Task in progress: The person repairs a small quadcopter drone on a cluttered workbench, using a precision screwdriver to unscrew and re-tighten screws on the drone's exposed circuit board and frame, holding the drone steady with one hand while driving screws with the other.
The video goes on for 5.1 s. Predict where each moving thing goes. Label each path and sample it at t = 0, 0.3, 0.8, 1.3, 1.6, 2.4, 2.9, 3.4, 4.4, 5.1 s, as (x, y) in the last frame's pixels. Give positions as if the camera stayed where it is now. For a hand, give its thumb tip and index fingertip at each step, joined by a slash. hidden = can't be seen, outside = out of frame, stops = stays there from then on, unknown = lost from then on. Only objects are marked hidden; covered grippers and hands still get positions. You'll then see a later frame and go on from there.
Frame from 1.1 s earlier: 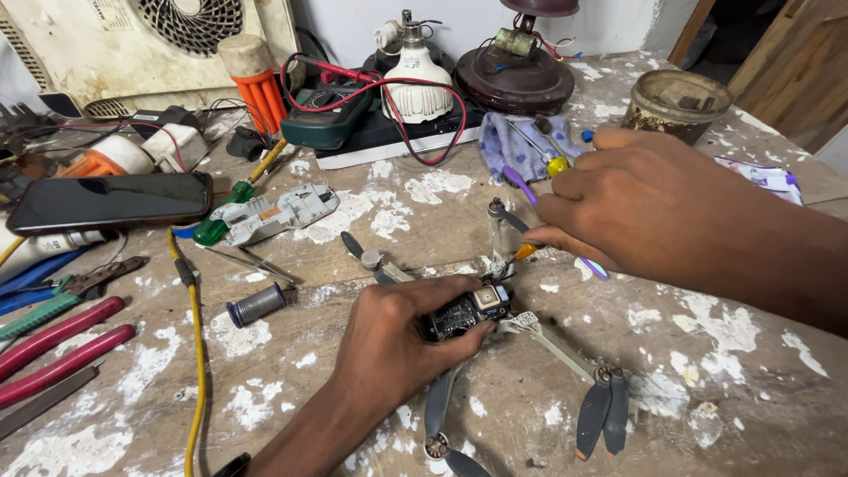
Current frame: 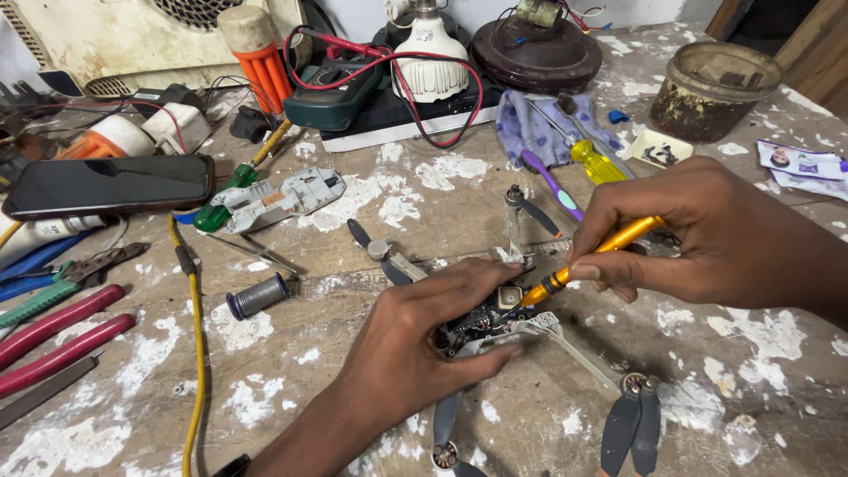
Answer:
orange precision screwdriver: (599, 252) (603, 257) (585, 279) (587, 270) (585, 270) (580, 271) (578, 270) hidden hidden (518, 288)
small gray quadcopter drone with exposed circuit board: (488, 319) (486, 318) (482, 312) (482, 311) (483, 312) (481, 309) (480, 310) (478, 308) (468, 307) (479, 305)
left hand: (509, 356)/(515, 263) (508, 340)/(507, 269) (500, 339)/(493, 273) (497, 337)/(490, 272) (499, 337)/(489, 271) (495, 335)/(487, 272) (497, 335)/(489, 271) (498, 330)/(486, 267) (484, 327)/(465, 301) (501, 330)/(486, 266)
right hand: (593, 281)/(592, 270) (598, 285)/(596, 275) (587, 323)/(579, 293) (589, 314)/(571, 282) (588, 315)/(565, 285) (580, 310)/(560, 284) (572, 310)/(559, 282) (542, 301)/(535, 287) (530, 298)/(523, 269) (572, 266)/(587, 262)

